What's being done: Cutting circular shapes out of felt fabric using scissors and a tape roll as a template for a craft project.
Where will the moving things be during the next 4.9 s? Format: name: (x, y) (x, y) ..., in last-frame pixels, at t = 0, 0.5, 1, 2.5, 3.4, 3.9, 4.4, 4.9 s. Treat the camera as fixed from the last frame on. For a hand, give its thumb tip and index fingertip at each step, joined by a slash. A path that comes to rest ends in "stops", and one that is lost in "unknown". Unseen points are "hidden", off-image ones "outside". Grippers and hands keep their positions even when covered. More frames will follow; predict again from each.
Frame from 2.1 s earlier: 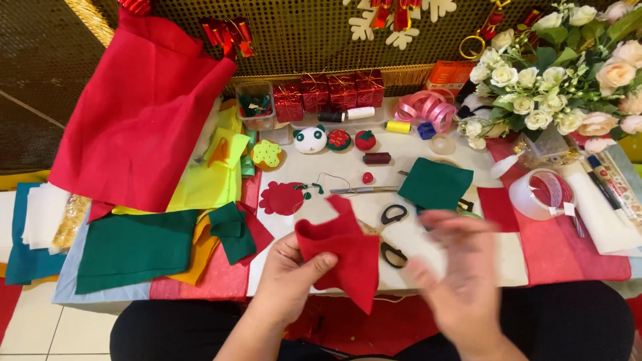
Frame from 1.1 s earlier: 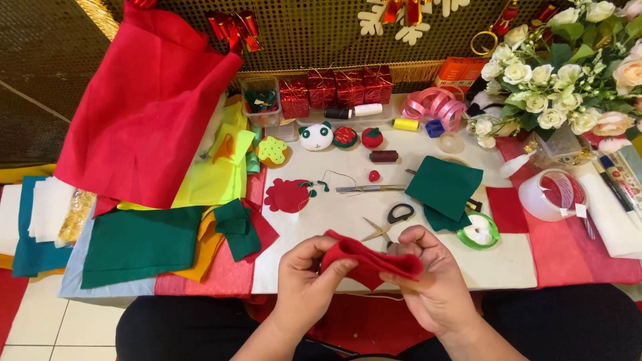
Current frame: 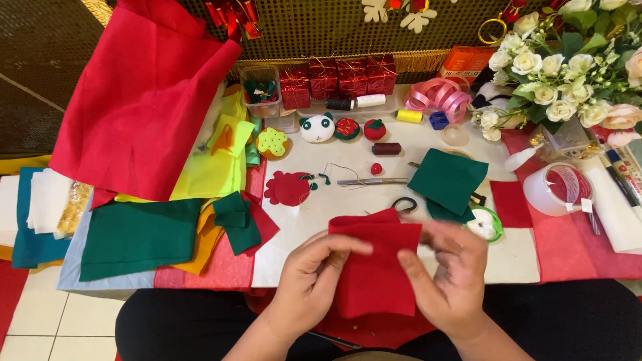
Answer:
folded red felt piece: (376, 266) (370, 271) (345, 245) (396, 258) (384, 298) (386, 301) (388, 288) (384, 279)
left hand: (344, 249)/(368, 249) (362, 264)/(365, 223) (333, 241)/(327, 200) (372, 279)/(367, 236) (364, 263)/(389, 264) (373, 287)/(393, 272) (363, 278)/(381, 264) (359, 266)/(362, 252)
right hand: (407, 253)/(429, 221) (378, 272)/(373, 269) (422, 338)/(435, 337) (413, 260)/(438, 216) (401, 293)/(404, 287) (396, 272)/(397, 264) (407, 290)/(414, 281) (414, 276)/(407, 251)

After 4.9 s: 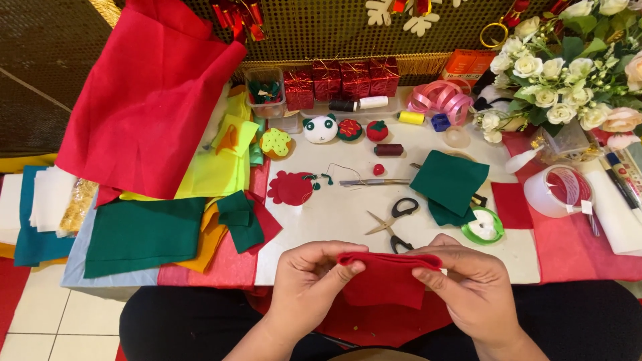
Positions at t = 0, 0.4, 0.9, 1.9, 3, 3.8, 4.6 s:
folded red felt piece: (386, 278) (388, 278) (391, 285) (393, 293) (382, 273) (379, 246) (386, 249)
left hand: (362, 265)/(365, 251) (370, 284)/(355, 238) (366, 275)/(364, 269) (360, 274)/(359, 262) (352, 247)/(368, 233) (357, 247)/(371, 219) (360, 297)/(379, 233)
right hand: (416, 275)/(409, 250) (416, 275)/(406, 257) (426, 274)/(410, 258) (435, 280)/(436, 264) (405, 252)/(398, 249) (394, 260)/(375, 224) (404, 297)/(388, 223)

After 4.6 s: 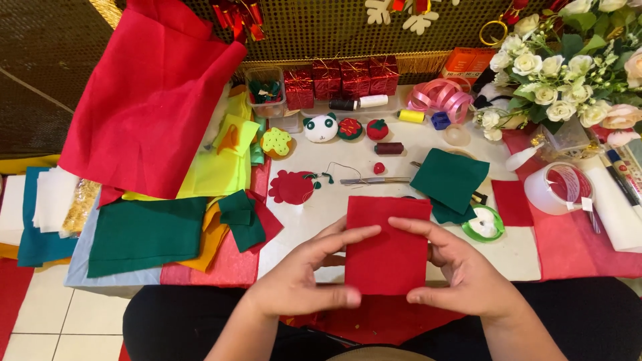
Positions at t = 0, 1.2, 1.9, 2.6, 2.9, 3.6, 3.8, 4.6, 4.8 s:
folded red felt piece: (387, 246) (370, 231) (343, 217) (359, 231) (374, 245) (387, 248) (375, 266) (383, 242) (378, 225)
black-handled scissors: (393, 219) (393, 219) (398, 225) (414, 243) (485, 235) (445, 233) (466, 255) (459, 257) (437, 239)
left hand: (361, 293)/(380, 230) (356, 253)/(359, 208) (325, 247)/(321, 193) (339, 259)/(337, 205) (359, 270)/(365, 223) (359, 265)/(330, 202) (350, 282)/(342, 211) (353, 256)/(369, 259) (338, 248)/(359, 252)
right hand: (405, 294)/(390, 220) (411, 250)/(420, 195) (397, 260)/(407, 241) (410, 256)/(420, 239) (453, 267)/(455, 214) (409, 252)/(426, 215) (419, 283)/(464, 227) (434, 269)/(460, 240) (426, 250)/(428, 230)

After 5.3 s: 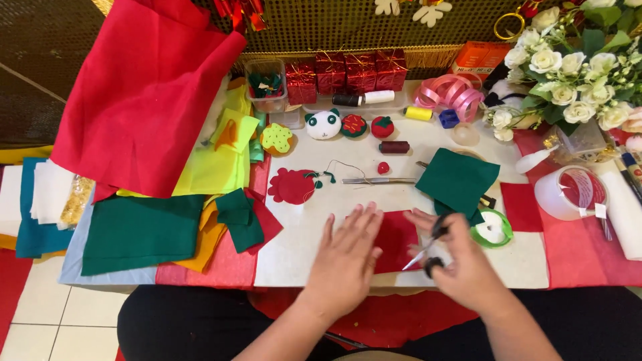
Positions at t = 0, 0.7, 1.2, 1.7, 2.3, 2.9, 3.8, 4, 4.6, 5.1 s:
folded red felt piece: (389, 241) (385, 241) (385, 241) (385, 241) (385, 241) (383, 245) (379, 250) (380, 248) (391, 241) (387, 254)
black-handled scissors: (429, 246) (542, 185) (502, 155) (459, 185) (407, 223) (408, 220) (386, 226) (396, 220) (472, 252) (474, 273)
beige masking tape roll: hidden hidden hidden hidden (385, 242) (385, 244) (386, 250) (386, 250) (398, 249) (396, 260)
larger green felt square: (457, 179) (457, 179) (457, 179) (446, 170) (435, 159) stops
smaller green felt square: (459, 214) (459, 214) (459, 214) (470, 205) (480, 196) stops
left hand: (378, 248)/(381, 213) (410, 259)/(413, 221) (380, 245)/(370, 199) (364, 263)/(368, 219) (366, 265)/(364, 212) (384, 264)/(362, 214) (384, 272)/(358, 222) (382, 276)/(364, 223) (365, 246)/(382, 223) (356, 232)/(381, 215)
right hand: (423, 260)/(429, 238) (530, 200)/(572, 182) (497, 168)/(531, 148) unknown

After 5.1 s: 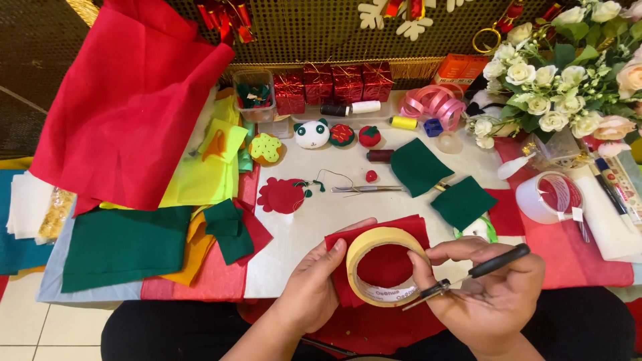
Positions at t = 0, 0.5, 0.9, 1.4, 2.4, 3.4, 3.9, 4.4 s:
folded red felt piece: (378, 261) (379, 264) (375, 258) (378, 262) (371, 264) (353, 275) (317, 252) (324, 254)
black-handled scissors: (461, 277) (456, 268) (435, 234) (462, 248) (487, 297) (454, 283) (413, 298) (380, 296)
beige masking tape roll: (387, 266) (388, 268) (380, 259) (386, 267) (380, 275) (359, 294) (314, 259) (321, 262)
left hand: (347, 239)/(371, 222) (346, 239)/(374, 224) (352, 242)/(365, 229) (364, 271)/(377, 228) (369, 310)/(290, 279) (371, 352)/(374, 255) (314, 280)/(319, 234) (323, 282)/(321, 237)
right hand: (410, 265)/(475, 256) (409, 262)/(469, 247) (405, 241)/(424, 222) (416, 261)/(452, 228) (428, 272)/(476, 270) (389, 291)/(430, 266) (385, 334)/(394, 322) (353, 318)/(351, 307)

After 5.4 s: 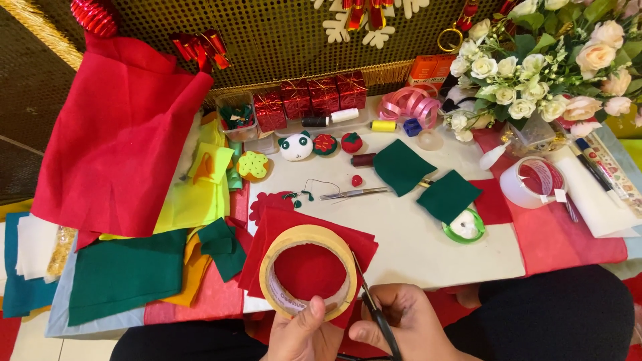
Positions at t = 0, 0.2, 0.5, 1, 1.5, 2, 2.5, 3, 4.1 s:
folded red felt piece: (309, 266) (314, 269) (312, 269) (315, 270) (320, 271) (326, 270) (323, 273) (323, 270) (335, 275)
black-handled scissors: (368, 296) (371, 295) (372, 292) (375, 287) (382, 287) (387, 292) (383, 292) (384, 288) (403, 289)
beige masking tape roll: (308, 273) (314, 276) (313, 276) (317, 278) (323, 281) (323, 282) (323, 283) (324, 282) (338, 289)
left hand: (318, 293)/(314, 249) (320, 297)/(318, 251) (321, 295)/(314, 253) (322, 296)/(313, 255) (331, 300)/(316, 261) (327, 303)/(324, 260) (328, 302)/(318, 264) (352, 282)/(341, 246) (347, 310)/(335, 265)
right hand: (348, 321)/(357, 311) (349, 321)/(354, 308) (350, 320)/(380, 321) (354, 318)/(386, 317) (360, 319)/(382, 311) (369, 327)/(388, 309) (363, 325)/(370, 309) (364, 326)/(368, 301) (383, 323)/(370, 281)

